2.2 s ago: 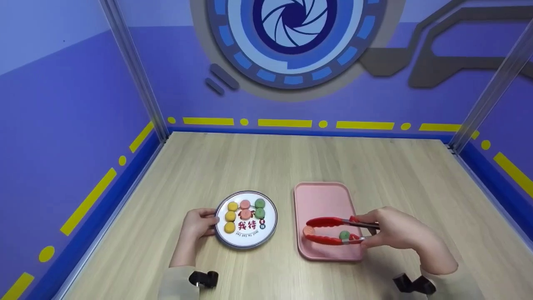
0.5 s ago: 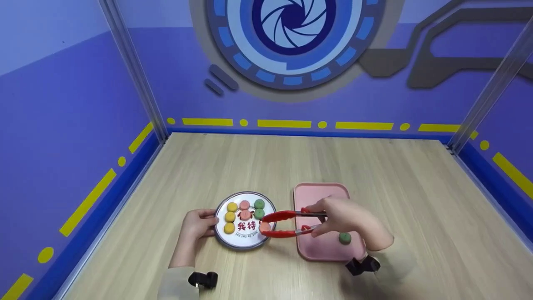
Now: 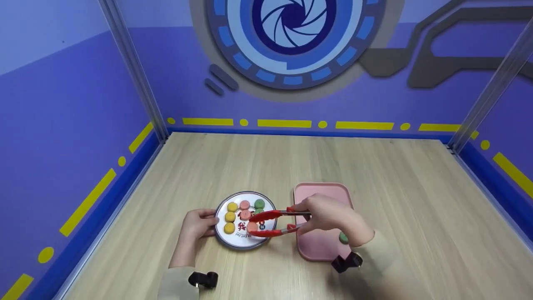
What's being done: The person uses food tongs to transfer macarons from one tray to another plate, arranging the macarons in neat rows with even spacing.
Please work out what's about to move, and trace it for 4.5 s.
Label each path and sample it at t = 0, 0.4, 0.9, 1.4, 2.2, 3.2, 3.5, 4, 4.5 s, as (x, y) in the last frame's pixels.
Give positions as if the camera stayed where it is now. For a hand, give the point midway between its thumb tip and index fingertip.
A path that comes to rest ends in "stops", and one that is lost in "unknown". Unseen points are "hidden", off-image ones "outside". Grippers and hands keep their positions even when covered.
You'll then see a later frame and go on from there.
red-tipped metal food tongs: (286, 222) (281, 222) (280, 221) (281, 221) (286, 221) (307, 222) (317, 225) (331, 226) (346, 229)
right hand: (296, 228) (290, 225) (289, 225) (289, 225) (295, 228) (317, 228) (327, 229) (341, 231) (356, 235)

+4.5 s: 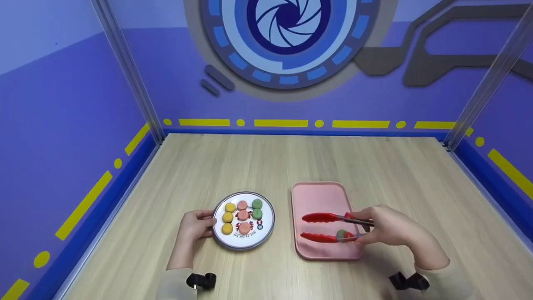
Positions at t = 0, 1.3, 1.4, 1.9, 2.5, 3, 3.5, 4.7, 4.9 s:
red-tipped metal food tongs: (343, 227) (382, 237) (383, 238) (384, 239) (384, 239) (381, 238) (374, 234) (346, 226) (341, 225)
green macaron: (341, 235) (341, 235) (341, 235) (341, 235) (342, 235) (338, 232) (332, 229) (306, 225) (301, 223)
right hand: (353, 233) (392, 244) (393, 245) (394, 246) (394, 246) (391, 244) (384, 240) (356, 230) (351, 229)

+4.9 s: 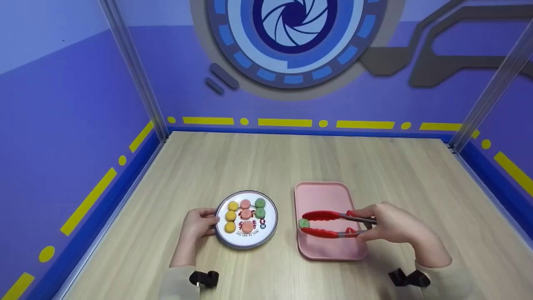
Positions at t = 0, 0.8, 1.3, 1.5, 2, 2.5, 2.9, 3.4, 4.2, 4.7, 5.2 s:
red-tipped metal food tongs: (344, 226) (322, 222) (310, 221) (305, 222) (301, 221) (300, 222) (301, 221) (301, 222) (324, 219) (345, 215) (366, 210)
green macaron: (304, 223) (283, 223) (273, 224) (268, 225) (265, 224) (265, 224) (259, 224) stops
right hand: (355, 229) (333, 226) (321, 226) (316, 227) (312, 227) (312, 226) (311, 227) (312, 227) (333, 223) (352, 219) (369, 219)

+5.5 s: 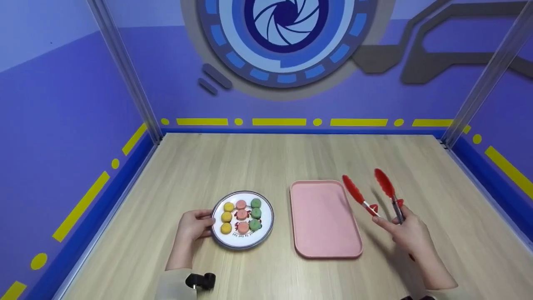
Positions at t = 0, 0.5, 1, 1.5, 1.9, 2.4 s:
red-tipped metal food tongs: (383, 207) (397, 211) (397, 214) stops
right hand: (383, 218) (403, 220) (402, 226) (399, 229) stops

